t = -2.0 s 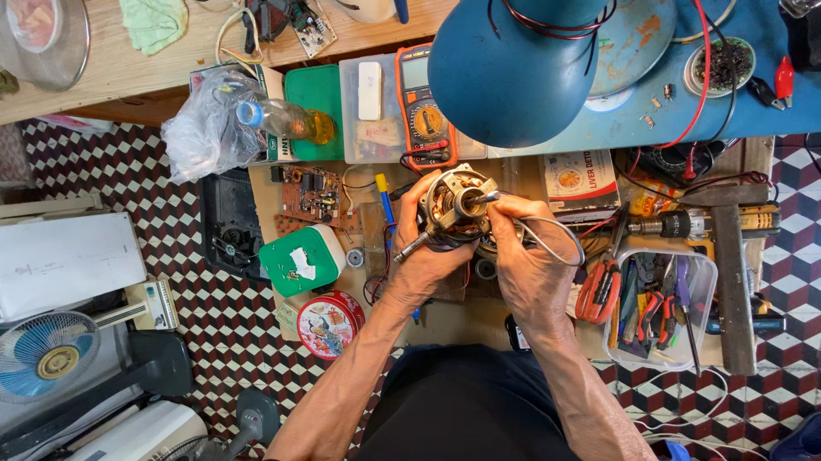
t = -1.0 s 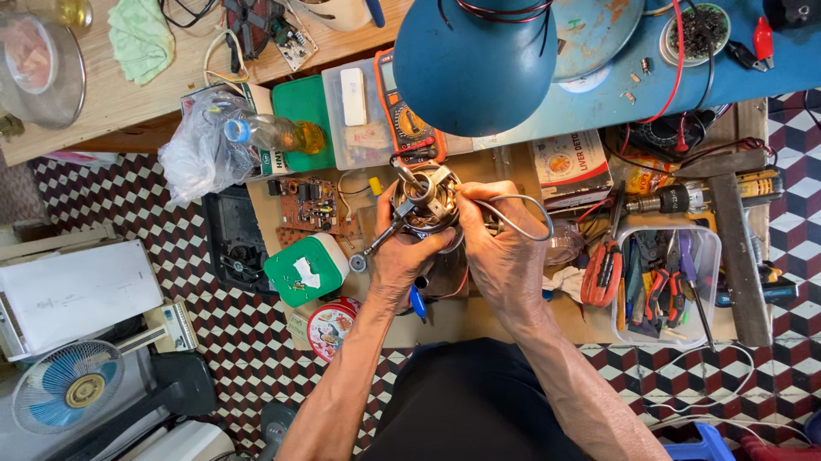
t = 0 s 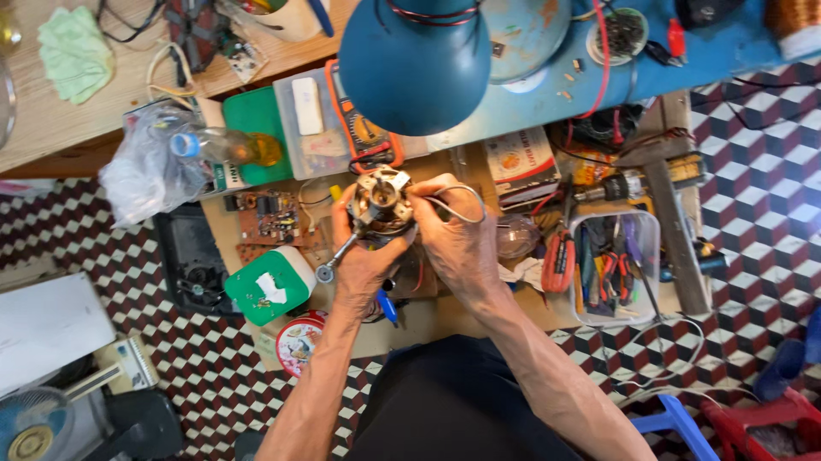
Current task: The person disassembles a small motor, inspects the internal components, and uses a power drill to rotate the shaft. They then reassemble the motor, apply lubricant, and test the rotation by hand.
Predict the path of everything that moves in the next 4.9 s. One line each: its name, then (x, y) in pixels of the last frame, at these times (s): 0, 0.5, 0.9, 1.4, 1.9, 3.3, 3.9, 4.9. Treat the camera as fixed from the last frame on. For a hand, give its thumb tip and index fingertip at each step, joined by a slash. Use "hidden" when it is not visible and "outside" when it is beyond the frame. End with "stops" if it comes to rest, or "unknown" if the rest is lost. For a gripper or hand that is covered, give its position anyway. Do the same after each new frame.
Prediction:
fan motor with shaft and copper windings: (381, 202) (281, 216) (195, 270) (302, 295) (457, 337) (450, 324) (313, 317) (310, 413)
motor rear cover with capacitor and wires: hidden hidden (265, 273) (367, 319) (470, 387) (453, 379) (362, 354) (362, 407)
looped metal wire pick: (455, 204) (568, 221) (615, 228) hidden hidden hidden (592, 246) (592, 246)
left hand: (412, 231)/(367, 184) (309, 242)/(281, 206) (184, 300)/(215, 256) (276, 325)/(311, 278) (457, 355)/(484, 315) (464, 354)/(449, 302) (305, 346)/(328, 285) outside/(283, 370)
right hand: (416, 196)/(415, 189) (628, 272)/(630, 274) (609, 251)/(622, 240) (565, 303)/(556, 289) (456, 251)/(428, 253) (473, 232)/(441, 242) (728, 306)/(716, 283) (678, 204)/(679, 188)

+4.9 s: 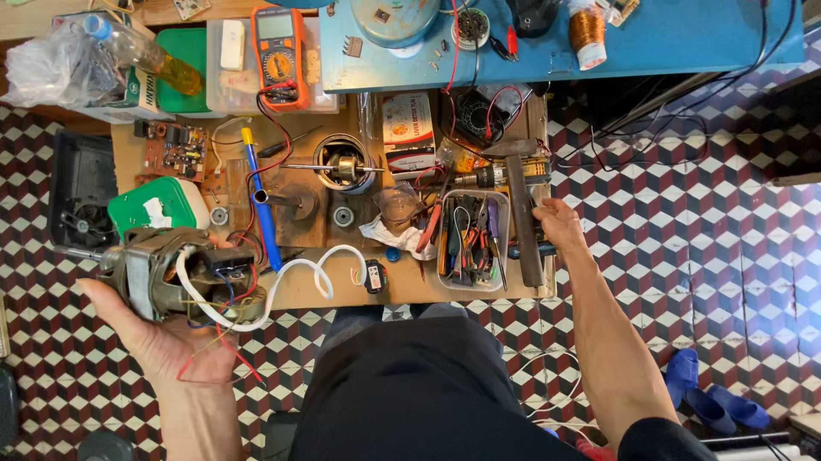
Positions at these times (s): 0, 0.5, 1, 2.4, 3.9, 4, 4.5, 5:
fan motor with shaft and copper windings: (164, 273) (194, 305) (213, 289) (228, 255) (201, 262) (197, 262) (213, 251) (222, 246)
motor rear cover with capacitor and wires: (218, 284) (240, 306) (256, 294) (254, 260) (229, 269) (226, 268) (241, 259) (249, 253)
yellow and black cordless drill: (520, 175) (531, 187) (557, 235) (437, 240) (421, 272) (424, 271) (445, 259) (455, 253)
hammer with dark handle: (522, 211) (522, 211) (526, 211) hidden (518, 144) stops
left hand: (69, 287)/(149, 235) (123, 324)/(178, 274) (147, 298)/(200, 263) (166, 267)/(230, 226) (128, 272)/(194, 228) (126, 274)/(196, 228) (144, 262)/(204, 229) (150, 255)/(216, 224)
right hand: (538, 212)/(543, 203) (535, 213)/(536, 222) (549, 237)/(549, 242) (445, 238)/(435, 223) (424, 242)/(409, 213) (425, 239)/(411, 210) (443, 244)/(422, 211) (438, 203)/(427, 215)

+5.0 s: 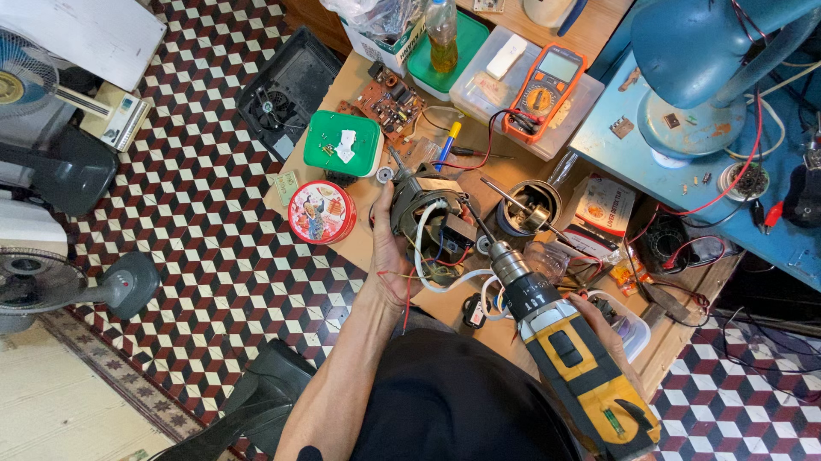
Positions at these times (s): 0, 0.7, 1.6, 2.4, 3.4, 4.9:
fan motor with shaft and copper windings: (430, 218) (430, 216) (433, 216) (430, 210) (410, 217) (429, 231)
yellow and black cordless drill: (575, 361) (582, 358) (590, 357) (581, 351) (552, 341) (555, 368)
left hand: (383, 187)/(434, 197) (385, 186)/(431, 196) (390, 184)/(452, 193) (388, 194)/(431, 197) (371, 202)/(409, 201) (392, 209)/(430, 211)
right hand: (581, 304)/(557, 304) (582, 326)/(573, 297) (578, 337)/(584, 306) (543, 350)/(562, 305) (515, 361)/(535, 312) (503, 372)/(525, 318)

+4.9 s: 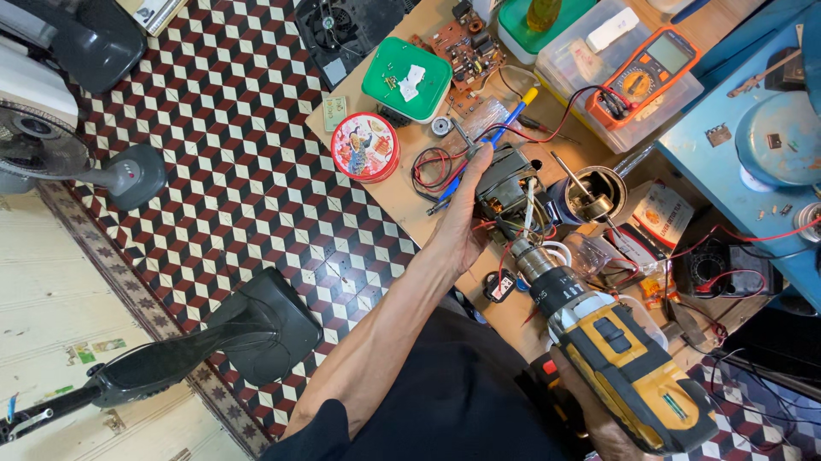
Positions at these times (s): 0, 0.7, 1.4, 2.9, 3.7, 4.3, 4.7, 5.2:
fan motor with shaft and copper windings: (508, 187) (519, 182) (511, 190) (510, 131) (567, 100) (585, 90) (563, 114) (552, 140)
motor rear cover with capacitor and wires: (526, 210) (542, 208) (534, 214) (535, 159) (564, 135) (585, 118) (552, 136) (547, 167)
yellow and black cordless drill: (616, 355) (642, 354) (634, 360) (628, 299) (613, 292) (640, 428) (614, 401) (614, 394)
left hand: (480, 152)/(510, 167) (480, 151)/(526, 172) (472, 159)/(516, 178) (479, 97)/(513, 116) (560, 46)/(582, 90) (588, 29)/(608, 85) (555, 53)/(604, 111) (546, 79)/(583, 135)
right hand: (557, 346)/(591, 298) (572, 357)/(607, 312) (568, 362)/(604, 314) (571, 298)/(574, 291) (553, 270)/(549, 260) (650, 416)/(647, 405) (614, 390)/(597, 382) (601, 170)/(596, 172)

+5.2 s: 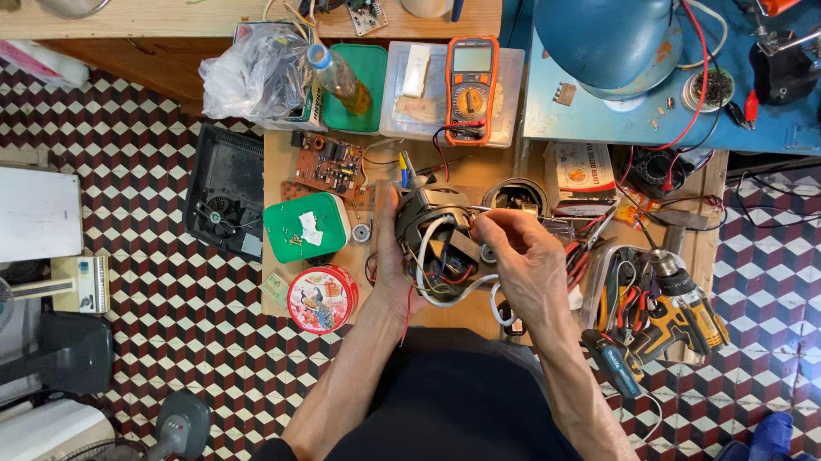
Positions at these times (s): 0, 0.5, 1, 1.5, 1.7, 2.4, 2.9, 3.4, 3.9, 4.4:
fan motor with shaft and copper windings: (432, 228) (382, 244) (278, 273) (239, 315) (231, 320) (292, 288) (287, 297) (290, 293) (284, 280) (322, 269)
motor rear cover with capacitor and wires: (448, 251) (397, 264) (299, 291) (265, 320) (258, 319) (326, 290) (322, 288) (319, 286) (316, 283) (350, 287)
long thin bolt: hidden (419, 238) (446, 276) (390, 253) (387, 249) (301, 269) (301, 269) hidden hidden hidden
left hand: (384, 194)/(450, 202) (336, 214)/(400, 216) (228, 271)/(286, 251) (188, 324)/(233, 293) (183, 333)/(229, 301) (255, 293)/(297, 276) (264, 291)/(301, 275) (268, 291)/(306, 277) (247, 279)/(281, 266) (297, 274)/(329, 263)
right hand: (487, 225)/(486, 219) (430, 241)/(429, 243) (456, 281)/(458, 283) (405, 256)/(408, 256) (401, 250)/(404, 248) (346, 287)/(347, 275) (301, 325)/(300, 311) (313, 318)/(314, 308) (365, 282)/(372, 275) (339, 286)/(356, 255)

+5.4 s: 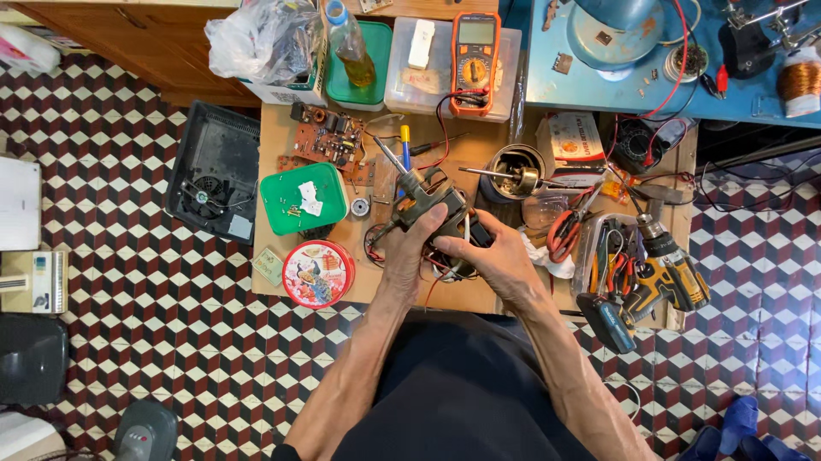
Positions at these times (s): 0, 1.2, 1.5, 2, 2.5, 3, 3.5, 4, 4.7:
fan motor with shaft and copper windings: (434, 209) (457, 196) (444, 190) (445, 189) (439, 182) (429, 177) (448, 184) (456, 172) (491, 207)
motor rear cover with capacitor and wires: (462, 241) (487, 235) (483, 228) (498, 229) (500, 228) (516, 232) (562, 209) (536, 175) (578, 211)
left hand: (436, 209)/(444, 201) (459, 191)/(467, 184) (442, 187)/(455, 183) (432, 180)/(453, 181) (434, 174)/(455, 177) (428, 171)/(440, 169) (444, 174)/(455, 176) (453, 158)/(455, 158) (497, 198)/(498, 198)
right hand: (442, 243)/(447, 219) (497, 217)/(494, 184) (499, 217)/(495, 189) (527, 208)/(498, 187) (505, 287)/(509, 181) (525, 271)/(528, 191) (576, 241)/(561, 173) (581, 159)/(566, 156) (611, 182)/(586, 187)

